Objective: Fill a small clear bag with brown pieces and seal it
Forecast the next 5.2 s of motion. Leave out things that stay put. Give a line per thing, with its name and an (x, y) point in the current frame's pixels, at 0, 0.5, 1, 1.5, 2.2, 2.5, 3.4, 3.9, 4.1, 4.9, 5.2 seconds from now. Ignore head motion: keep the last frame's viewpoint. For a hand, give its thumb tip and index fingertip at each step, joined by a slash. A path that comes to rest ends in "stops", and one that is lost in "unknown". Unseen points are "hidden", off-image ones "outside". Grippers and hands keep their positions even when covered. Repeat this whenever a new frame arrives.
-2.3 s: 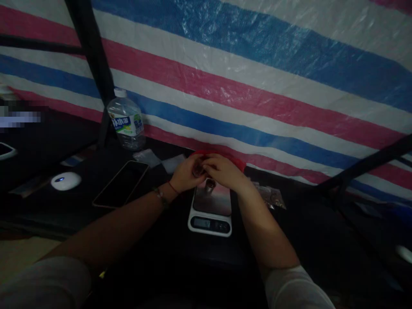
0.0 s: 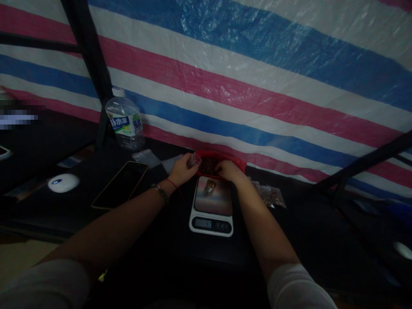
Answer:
small clear zip bag: (193, 160) (193, 160) (193, 161) (193, 161) (196, 168) (187, 183) (197, 174) (200, 178) stops
left hand: (197, 165)/(197, 161) (198, 165)/(197, 161) (197, 165)/(196, 162) (197, 165)/(197, 162) (200, 174)/(201, 168) (189, 193)/(190, 190) (203, 176)/(203, 177) (207, 179)/(208, 179) (209, 183)/(208, 183) (209, 187)/(209, 185) (208, 187)/(209, 184)
right hand: (219, 173)/(214, 172) (218, 172)/(213, 170) (214, 184)/(208, 185) (214, 186)/(208, 183) (222, 194)/(219, 190) (222, 188)/(222, 187) (214, 175)/(213, 179) (215, 177)/(211, 181) (216, 176)/(213, 178) (219, 171)/(219, 173) (218, 171)/(218, 173)

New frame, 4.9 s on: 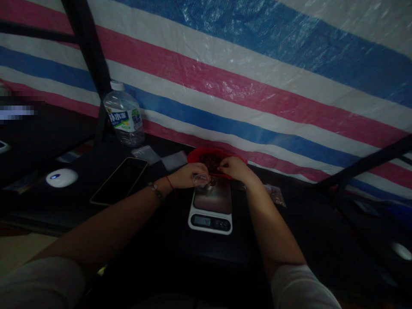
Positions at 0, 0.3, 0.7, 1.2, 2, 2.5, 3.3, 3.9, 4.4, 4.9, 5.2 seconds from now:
small clear zip bag: (200, 179) (200, 178) (199, 178) (198, 177) (193, 162) (194, 163) (194, 164) (200, 169) (201, 168) (200, 167) (198, 166)
small clear cup: (211, 183) (211, 183) (211, 183) (211, 183) (211, 183) (211, 183) (211, 183) (214, 166) (212, 165) (208, 161) (208, 162)
left hand: (208, 184)/(209, 183) (208, 184)/(208, 182) (207, 184)/(207, 182) (207, 184)/(207, 181) (203, 169)/(202, 160) (204, 170)/(201, 163) (204, 168)/(203, 166) (210, 181)/(205, 170) (210, 180)/(204, 170) (210, 177)/(207, 164) (208, 174)/(205, 162)
right hand: (219, 169)/(219, 171) (218, 168)/(218, 171) (215, 175)/(214, 177) (215, 176)/(214, 177) (219, 164)/(218, 167) (224, 180)/(213, 170) (215, 189)/(209, 180) (210, 174)/(209, 164) (209, 174)/(208, 165) (208, 169)/(203, 152) (208, 169)/(203, 156)

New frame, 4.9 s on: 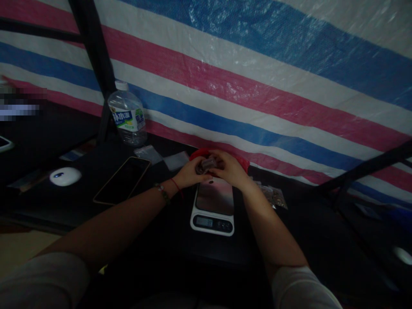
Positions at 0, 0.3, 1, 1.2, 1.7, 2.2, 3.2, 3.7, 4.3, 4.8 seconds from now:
small clear zip bag: (202, 167) (200, 166) (190, 158) (189, 158) (190, 158) (191, 159) (194, 161) (197, 164) (215, 166) (234, 159)
small clear cup: (211, 162) (211, 163) (217, 171) (218, 180) (222, 165) (218, 173) (211, 180) (214, 181) (217, 182) (217, 182)
left hand: (212, 178)/(209, 165) (211, 175)/(208, 163) (201, 160)/(197, 152) (200, 159)/(195, 151) (200, 160)/(195, 152) (201, 162)/(198, 153) (203, 165)/(200, 154) (204, 167)/(199, 150) (219, 169)/(211, 137) (239, 152)/(245, 145)
right hand: (211, 170)/(206, 153) (211, 170)/(206, 157) (218, 177)/(212, 167) (218, 188)/(212, 179) (219, 171)/(222, 165) (217, 178)/(215, 177) (212, 185)/(206, 182) (206, 169)/(201, 165) (227, 160)/(223, 162) (247, 153)/(243, 153)

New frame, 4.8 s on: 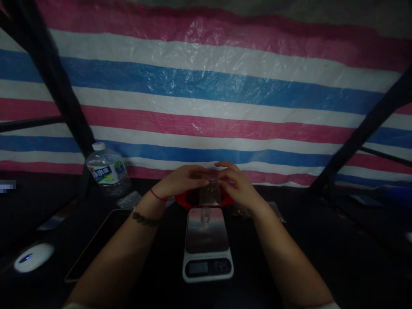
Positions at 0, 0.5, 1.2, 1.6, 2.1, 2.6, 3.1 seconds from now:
small clear zip bag: (210, 191) (208, 189) (208, 186) (210, 184) (209, 188) (202, 178) (203, 190)
left hand: (211, 183)/(216, 174) (209, 180)/(209, 180) (207, 176)/(204, 178) (204, 176)/(200, 179) (209, 176)/(208, 179) (201, 165)/(200, 168) (210, 181)/(209, 183)
right hand: (222, 181)/(217, 181) (219, 179)/(219, 180) (216, 177)/(216, 178) (220, 175)/(220, 176) (212, 182)/(212, 178) (216, 174)/(217, 179) (210, 180)/(211, 181)

